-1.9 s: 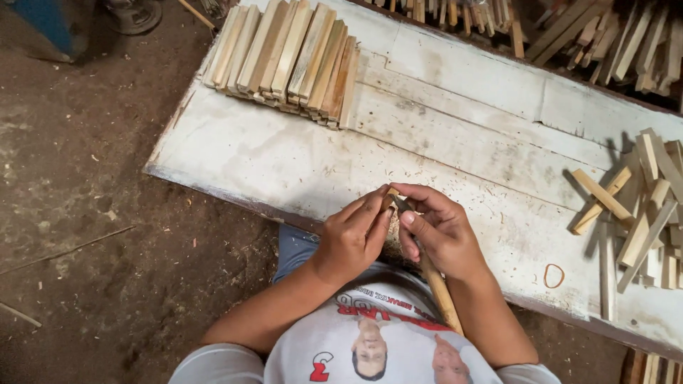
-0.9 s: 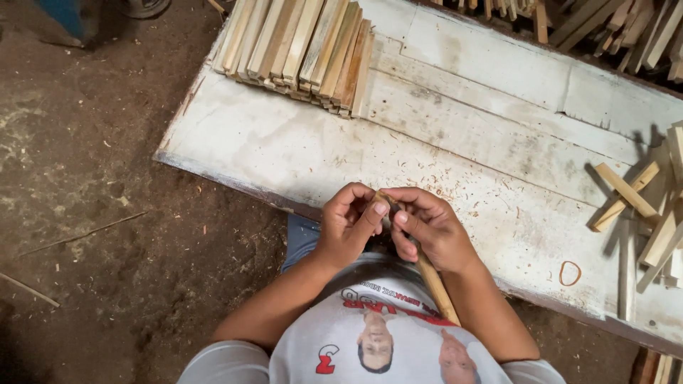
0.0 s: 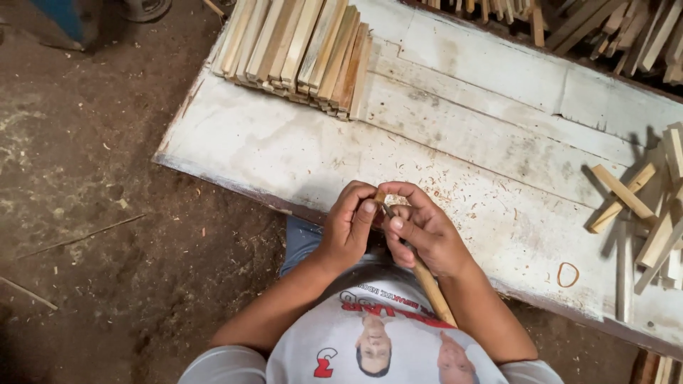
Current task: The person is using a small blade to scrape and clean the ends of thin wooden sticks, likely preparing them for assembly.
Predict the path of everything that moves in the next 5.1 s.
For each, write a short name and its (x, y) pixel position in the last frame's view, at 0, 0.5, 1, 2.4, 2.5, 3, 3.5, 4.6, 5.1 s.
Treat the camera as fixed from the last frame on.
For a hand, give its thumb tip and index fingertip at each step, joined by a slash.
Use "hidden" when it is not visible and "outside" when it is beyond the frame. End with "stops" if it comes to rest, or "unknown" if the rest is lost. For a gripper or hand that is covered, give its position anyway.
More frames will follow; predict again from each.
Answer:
carving knife with long wooden handle: (419, 269) (428, 261) (419, 267) (450, 267) (448, 263) (446, 264) (440, 266) (440, 270) (429, 270)
thin pale wooden stick: (378, 203) (379, 211) (372, 207) (415, 187) (416, 188) (412, 188) (389, 197) (392, 209) (385, 204)
left hand: (365, 197)/(381, 201) (367, 199)/(389, 212) (359, 194)/(374, 210) (415, 198)/(417, 168) (410, 197)/(418, 170) (407, 199)/(415, 172) (389, 194)/(395, 196) (394, 208)/(394, 206) (385, 204)/(379, 203)
right hand: (393, 222)/(384, 188) (407, 210)/(395, 188) (391, 221)/(379, 195) (430, 207)/(428, 167) (431, 205)/(426, 169) (424, 204)/(419, 174) (420, 211)/(410, 178) (422, 214)/(408, 187) (401, 220)/(390, 195)

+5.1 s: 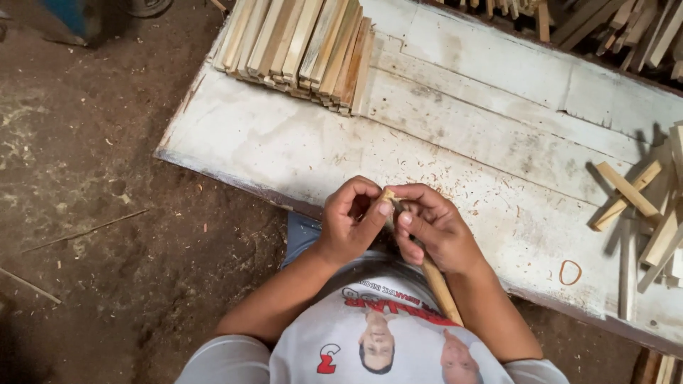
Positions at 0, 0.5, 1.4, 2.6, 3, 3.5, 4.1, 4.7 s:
carving knife with long wooden handle: (429, 268) (433, 268) (437, 274) (405, 109) (477, 156) (581, 342) (556, 325) (506, 278)
thin pale wooden stick: (385, 202) (392, 203) (392, 205) (359, 52) hidden hidden hidden hidden
thin tan wooden stick: hidden hidden hidden hidden hidden hidden (546, 186) (463, 186)
thin yellowish wooden stick: (626, 190) (626, 190) (626, 190) (626, 190) (626, 190) (624, 190) (543, 195) (489, 144)
left hand: (385, 201)/(379, 201) (382, 193)/(393, 200) (387, 200)/(390, 215) (363, 95)/(345, 99) (401, 111)/(375, 107) (626, 216)/(645, 208) (515, 204)/(522, 192) (458, 202)/(471, 182)
right hand: (401, 217)/(390, 192) (409, 217)/(397, 187) (412, 223)/(401, 185) (365, 18)/(381, 13) (445, 35)/(445, 28) (655, 285)/(630, 250) (595, 264)/(584, 237) (518, 210)/(511, 185)

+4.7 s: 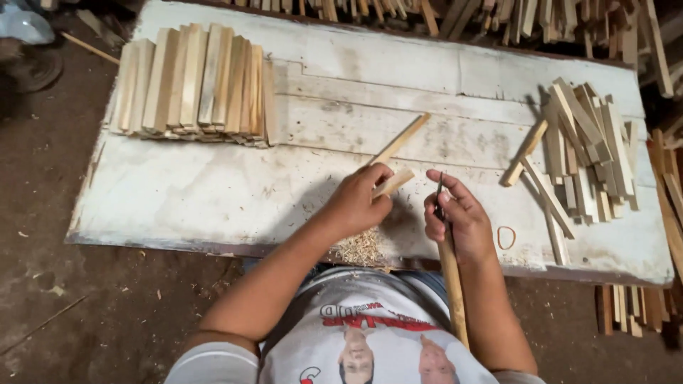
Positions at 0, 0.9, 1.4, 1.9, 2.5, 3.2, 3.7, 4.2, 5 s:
carving knife with long wooden handle: (448, 261) (471, 260) (402, 274) (402, 275) (398, 276) (406, 281) (407, 272) (397, 283) (404, 275)
thin tan wooden stick: (388, 187) (318, 217) (353, 201) (355, 204) (354, 210) (339, 222) (353, 245) (350, 225) (323, 258)
thin yellowish wooden stick: (396, 144) (451, 155) (446, 165) stops
left hand: (387, 202)/(394, 181) (323, 204)/(324, 191) (353, 203)/(353, 182) (352, 210)/(352, 187) (351, 215)/(351, 194) (346, 218)/(350, 221) (371, 246)/(360, 240) (343, 222)/(356, 219) (309, 230)/(336, 237)
right hand: (440, 196)/(430, 174) (452, 170)/(450, 160) (378, 221)/(367, 181) (372, 220)/(362, 192) (368, 228)/(358, 198) (384, 231)/(369, 197) (378, 213)/(367, 194) (369, 237)/(353, 208) (380, 217)/(369, 195)

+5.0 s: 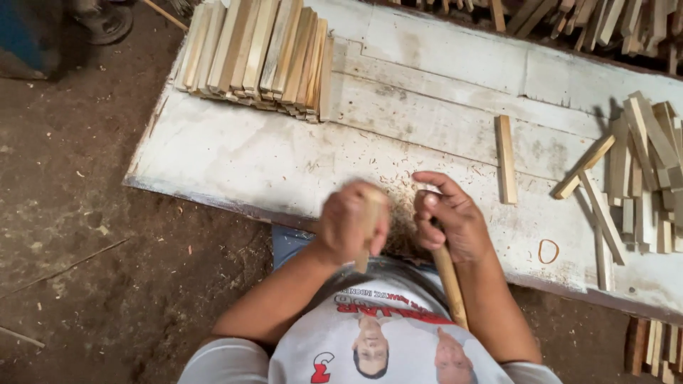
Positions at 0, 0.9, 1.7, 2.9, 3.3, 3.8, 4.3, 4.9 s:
carving knife with long wooden handle: (443, 261) (454, 259) (445, 259) (441, 261) (423, 268) (431, 264) (429, 262) (435, 181)
thin tan wooden stick: (367, 229) (397, 211) (405, 189) (378, 196) (382, 200) (383, 208) (381, 216) (369, 128)
left hand: (359, 199)/(382, 212) (407, 202)/(418, 189) (406, 196)/(412, 173) (378, 198)/(381, 194) (374, 198)/(379, 200) (369, 193)/(387, 206) (373, 205)/(385, 218) (374, 170)/(356, 139)
right hand: (427, 199)/(419, 176) (441, 192)/(427, 168) (425, 201)/(417, 179) (423, 204)/(412, 173) (397, 219)/(386, 186) (408, 210)/(397, 182) (404, 201)/(393, 183) (384, 100)/(390, 74)

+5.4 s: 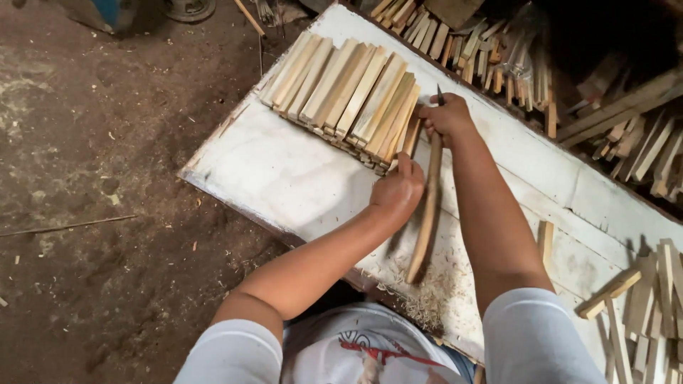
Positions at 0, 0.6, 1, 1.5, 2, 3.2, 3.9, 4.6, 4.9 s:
carving knife with long wooden handle: (432, 188) (556, 353) outside outside (489, 373) (469, 367) (463, 365) (464, 371) (476, 364)
thin yellowish wooden stick: (545, 249) (545, 249) (528, 251) (493, 287) (469, 284) (431, 279) (421, 279) (412, 291) (424, 292)
left hand: (412, 176)/(407, 164) (487, 228)/(509, 214) (531, 298)/(526, 294) (499, 284)/(509, 269) (462, 291)/(477, 272) (439, 283)/(433, 271) (423, 278)/(424, 271) (425, 284)/(416, 275) (430, 300)/(420, 285)
right hand: (417, 114)/(430, 104) (600, 267)/(576, 241) (610, 383)/(588, 349) (529, 332)/(526, 296) (474, 306)/(475, 273) (455, 303)/(449, 279) (449, 307)/(439, 268) (446, 309)/(439, 281) (467, 299)/(458, 265)

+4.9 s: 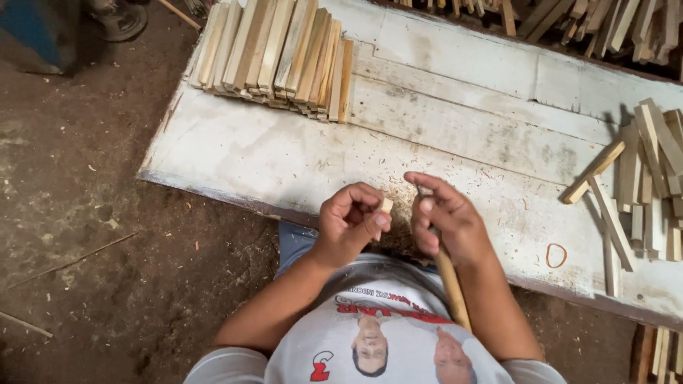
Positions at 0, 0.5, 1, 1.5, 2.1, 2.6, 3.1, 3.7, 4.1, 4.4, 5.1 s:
carving knife with long wooden handle: (444, 262) (436, 266) (431, 265) (440, 262) (457, 246) (439, 263) (435, 266) (428, 268) (430, 263) (451, 253) (419, 268)
thin yellowish wooden stick: (382, 211) (383, 205) (381, 210) (361, 206) (403, 189) (398, 192) (380, 195) (382, 199) (381, 197) (384, 212) (373, 202)
left hand: (386, 217)/(376, 206) (375, 203)/(384, 204) (375, 205)/(378, 218) (311, 182)/(334, 198) (408, 196)/(415, 182) (400, 200)/(404, 177) (382, 197)/(390, 188) (383, 199)/(381, 200) (382, 195)/(383, 196) (390, 219)/(388, 212) (370, 198)/(383, 200)
right hand: (423, 205)/(408, 176) (414, 210)/(402, 184) (406, 206)/(392, 185) (409, 202)/(403, 185) (444, 178)/(437, 149) (413, 207)/(408, 178) (412, 214)/(398, 179) (400, 218)/(389, 190) (404, 208)/(394, 186) (436, 183)/(425, 159) (389, 220)/(379, 190)

